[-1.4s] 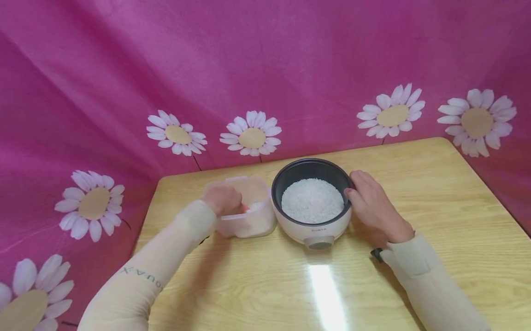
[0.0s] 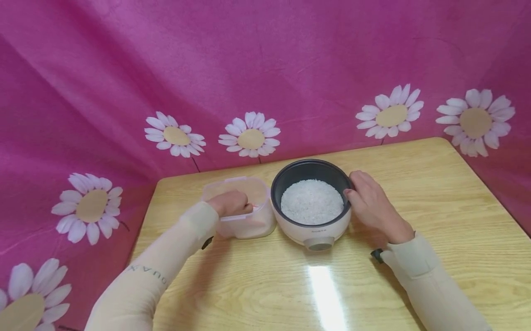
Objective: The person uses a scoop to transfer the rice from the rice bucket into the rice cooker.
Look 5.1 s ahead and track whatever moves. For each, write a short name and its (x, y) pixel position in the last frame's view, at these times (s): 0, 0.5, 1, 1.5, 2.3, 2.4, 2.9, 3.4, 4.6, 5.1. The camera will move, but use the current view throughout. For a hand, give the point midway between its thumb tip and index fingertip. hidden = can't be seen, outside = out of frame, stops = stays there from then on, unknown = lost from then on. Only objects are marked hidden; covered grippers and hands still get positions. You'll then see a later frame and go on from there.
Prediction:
small red plastic scoop: (253, 216) (254, 217) (254, 216) (255, 217) (256, 217) (256, 217) (256, 217) (256, 216) (255, 209) (251, 203)
left hand: (249, 209) (250, 210) (250, 210) (251, 211) (251, 210) (251, 209) (250, 210) (251, 210) (252, 205) (244, 199)

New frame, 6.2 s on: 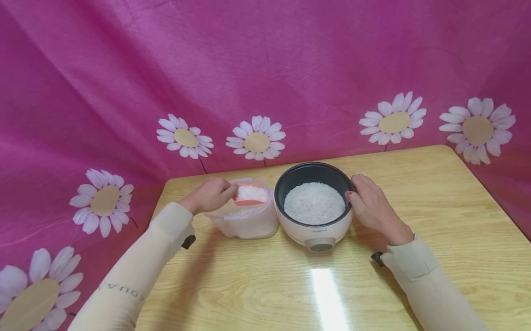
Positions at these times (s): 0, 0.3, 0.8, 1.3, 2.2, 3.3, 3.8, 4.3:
small red plastic scoop: (249, 196) (244, 192) (239, 189) (247, 178) (283, 174) (290, 173) (287, 171) (271, 168)
left hand: (240, 193) (235, 192) (227, 188) (235, 179) (270, 171) (276, 166) (275, 165) (258, 164)

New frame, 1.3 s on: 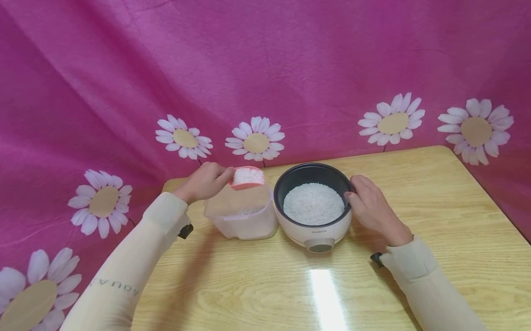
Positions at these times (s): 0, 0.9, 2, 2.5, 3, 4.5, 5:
small red plastic scoop: (246, 178) (282, 175) (289, 173) (286, 172) (270, 168) (188, 192) (189, 209)
left hand: (234, 180) (269, 172) (276, 166) (274, 165) (257, 165) (179, 195) (188, 214)

